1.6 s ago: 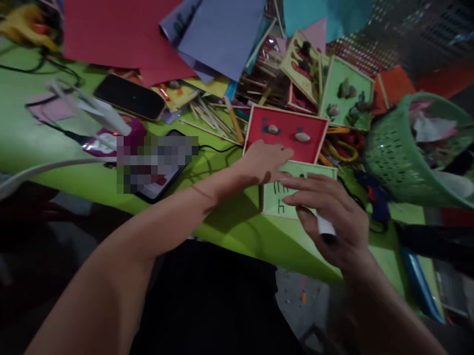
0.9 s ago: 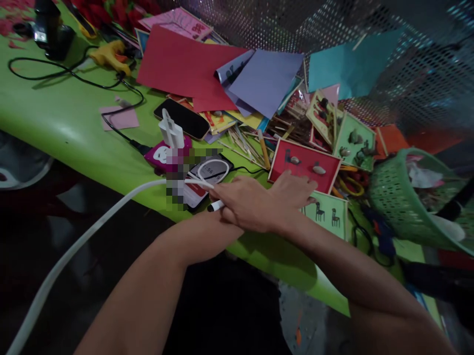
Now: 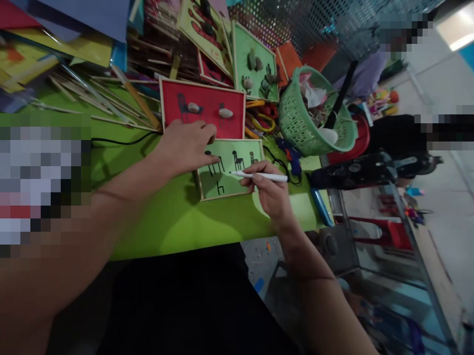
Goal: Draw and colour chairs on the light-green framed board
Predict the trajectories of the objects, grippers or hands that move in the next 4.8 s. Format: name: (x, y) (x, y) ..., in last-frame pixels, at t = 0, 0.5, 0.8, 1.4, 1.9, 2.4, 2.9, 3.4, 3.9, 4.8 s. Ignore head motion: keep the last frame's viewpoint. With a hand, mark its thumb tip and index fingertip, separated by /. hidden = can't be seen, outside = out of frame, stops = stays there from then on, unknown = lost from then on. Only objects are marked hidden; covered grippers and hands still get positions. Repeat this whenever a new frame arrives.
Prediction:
white marker pen: (259, 177) (249, 183) (248, 183) (247, 182) (247, 182) (247, 181) (247, 183) (248, 186) stops
right hand: (250, 173)/(246, 173) (232, 182)/(240, 184) (231, 182)/(240, 184) (232, 179)/(240, 182) (232, 179)/(239, 182) (232, 178)/(239, 182) (232, 181)/(240, 183) (231, 184)/(240, 187) stops

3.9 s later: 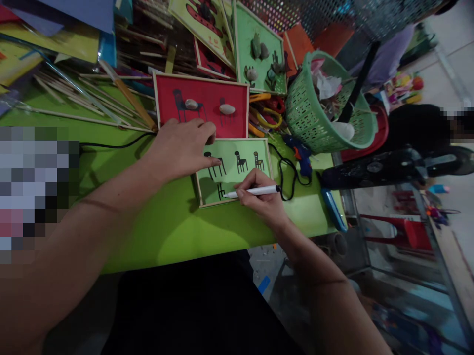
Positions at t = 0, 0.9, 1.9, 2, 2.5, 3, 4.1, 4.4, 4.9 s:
right hand: (235, 193)/(244, 194) (234, 192)/(244, 195) (235, 185)/(245, 187) (235, 186)/(244, 188) (235, 186)/(243, 188) (239, 184)/(247, 187) (239, 183)/(247, 186) (239, 183)/(247, 187) (240, 187)/(249, 190)

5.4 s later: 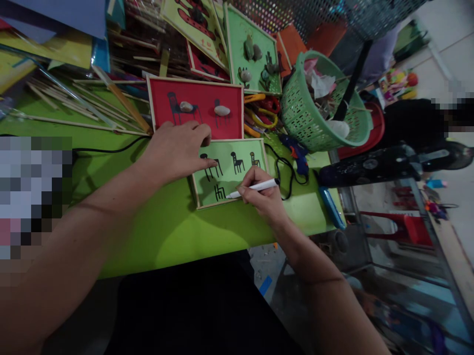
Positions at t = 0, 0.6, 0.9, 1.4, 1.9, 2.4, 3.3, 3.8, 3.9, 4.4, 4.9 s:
right hand: (237, 188)/(246, 191) (238, 186)/(247, 189) (239, 184)/(241, 181) (233, 190)/(239, 189) (231, 190)/(238, 190) (231, 190)/(238, 190) (234, 186)/(241, 187) stops

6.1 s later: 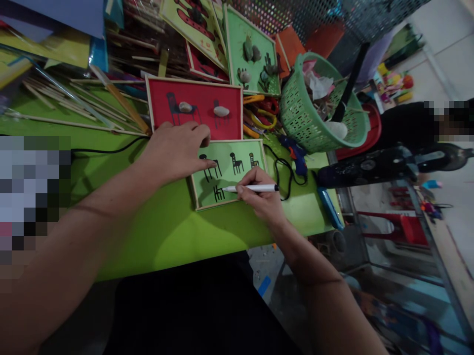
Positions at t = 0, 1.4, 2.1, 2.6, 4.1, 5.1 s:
white marker pen: (250, 188) (260, 179) (249, 183) (245, 185) stops
left hand: (213, 161)/(203, 144) (202, 147)/(193, 133) (198, 140)/(192, 140) stops
right hand: (235, 187)/(242, 190) (247, 181)/(250, 174) (231, 185)/(240, 183) (228, 187)/(237, 186) (230, 185)/(239, 183) (227, 187)/(235, 186)

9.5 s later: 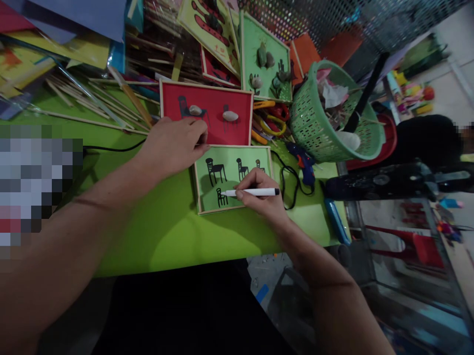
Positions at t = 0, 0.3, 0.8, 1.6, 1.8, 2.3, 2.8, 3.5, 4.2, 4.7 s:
white marker pen: (251, 192) (252, 191) (250, 191) (251, 191) (250, 191) (255, 188) (270, 178) (280, 175) (304, 174) (300, 175)
light-green framed board with chair drawings: (233, 178) (233, 178) (233, 178) (233, 178) (233, 178) (233, 178) (233, 178) (237, 175) (253, 163) (243, 177)
left hand: (205, 142)/(200, 142) (204, 144)/(199, 141) (205, 144)/(200, 141) (205, 145)/(200, 142) (205, 144)/(200, 141) (205, 145)/(199, 141) (205, 139)/(199, 137) (205, 141)/(201, 134) (211, 128)/(199, 133) (211, 139)/(202, 138)
right hand: (233, 193)/(242, 192) (233, 192)/(243, 191) (233, 192)/(242, 192) (233, 191)/(241, 191) (232, 191)/(241, 191) (237, 188)/(247, 187) (258, 173)/(264, 175) (270, 168)/(271, 170) (301, 165)/(295, 168) (293, 168)/(293, 168)

